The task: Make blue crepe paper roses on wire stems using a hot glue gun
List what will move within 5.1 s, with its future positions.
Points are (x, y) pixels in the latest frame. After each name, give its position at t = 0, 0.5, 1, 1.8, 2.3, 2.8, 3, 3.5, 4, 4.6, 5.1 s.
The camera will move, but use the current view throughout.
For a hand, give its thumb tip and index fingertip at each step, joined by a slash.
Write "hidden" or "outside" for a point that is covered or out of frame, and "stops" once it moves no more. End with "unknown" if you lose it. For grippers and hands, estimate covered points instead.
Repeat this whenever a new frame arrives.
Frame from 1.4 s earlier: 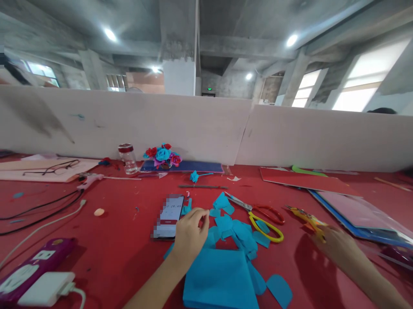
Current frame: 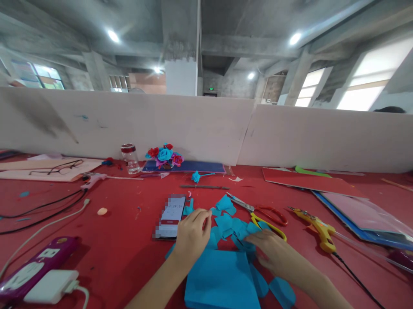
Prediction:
rounded blue paper petal: (283, 292) (281, 292) hidden hidden hidden hidden hidden hidden hidden (231, 272) (243, 242)
right hand: (262, 251)/(244, 246) (297, 292)/(281, 281) unknown

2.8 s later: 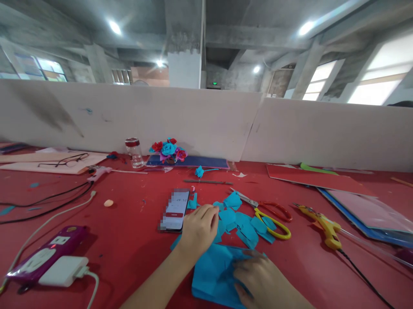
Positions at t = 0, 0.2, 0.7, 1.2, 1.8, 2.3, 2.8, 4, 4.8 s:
rounded blue paper petal: hidden hidden hidden hidden (236, 264) (249, 235) (237, 225) (233, 219) (238, 248)
left hand: (215, 211)/(219, 212) (215, 211)/(219, 212) (215, 211)/(219, 212) (216, 212)/(220, 211) (216, 212)/(220, 212) (219, 216)/(222, 212) (226, 213)/(225, 213) (231, 224)/(227, 214) (215, 208)/(220, 207)
right hand: (239, 280)/(236, 286) (240, 278)/(237, 287) (239, 278)/(237, 289) (239, 276)/(238, 286) (247, 250)/(240, 251) (254, 223)/(257, 227) (241, 222)/(242, 221) (237, 222)/(234, 225) (246, 243)/(253, 257)

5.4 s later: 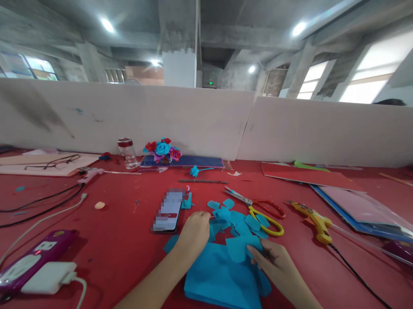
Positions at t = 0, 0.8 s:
left hand: (207, 218)/(211, 222) (232, 234)/(233, 226)

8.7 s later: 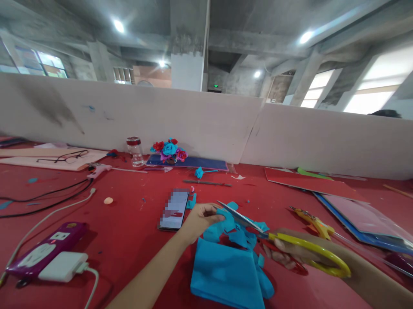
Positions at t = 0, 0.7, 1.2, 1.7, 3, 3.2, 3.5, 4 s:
yellow-handled scissors: hidden hidden (269, 222) (287, 226) stops
red-handled scissors: hidden hidden (272, 214) (295, 223) stops
pointed blue paper petal: hidden hidden hidden (237, 204) (256, 198) (254, 203) (247, 207) (236, 210)
left hand: (226, 217)/(221, 220) (227, 221)/(227, 210) (222, 225)/(223, 201) (219, 216)/(221, 204) (218, 212)/(220, 216) (216, 213)/(218, 217) (214, 215)/(219, 216) (214, 218)/(221, 214)

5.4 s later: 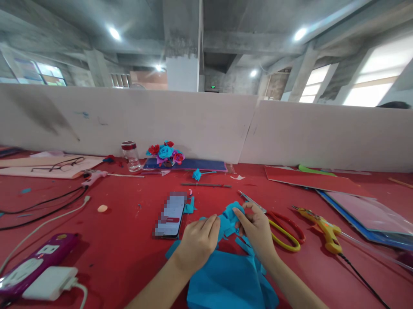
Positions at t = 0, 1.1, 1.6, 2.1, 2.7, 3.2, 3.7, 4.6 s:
pointed blue paper petal: (233, 213) (230, 210) (223, 199) (227, 204) (229, 217) (229, 220) stops
left hand: (213, 226)/(220, 219) (211, 218)/(216, 217) (207, 210)/(210, 210) (209, 213)/(213, 213) (212, 226)/(219, 219) (216, 231)/(222, 223) (219, 234)/(225, 227) (217, 223)/(220, 223)
right hand: (234, 208)/(241, 210) (258, 202)/(254, 188) (269, 210)/(263, 218) unknown

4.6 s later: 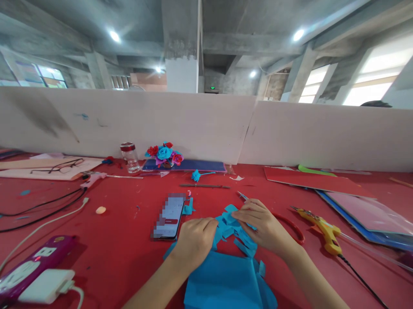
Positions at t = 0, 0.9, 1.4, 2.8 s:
left hand: (215, 224)/(218, 225) (213, 229)/(219, 224) (218, 237)/(223, 229) (227, 226)/(225, 222)
right hand: (239, 220)/(230, 219) (229, 227)/(224, 219) (231, 227)/(227, 224) (222, 231)/(221, 243)

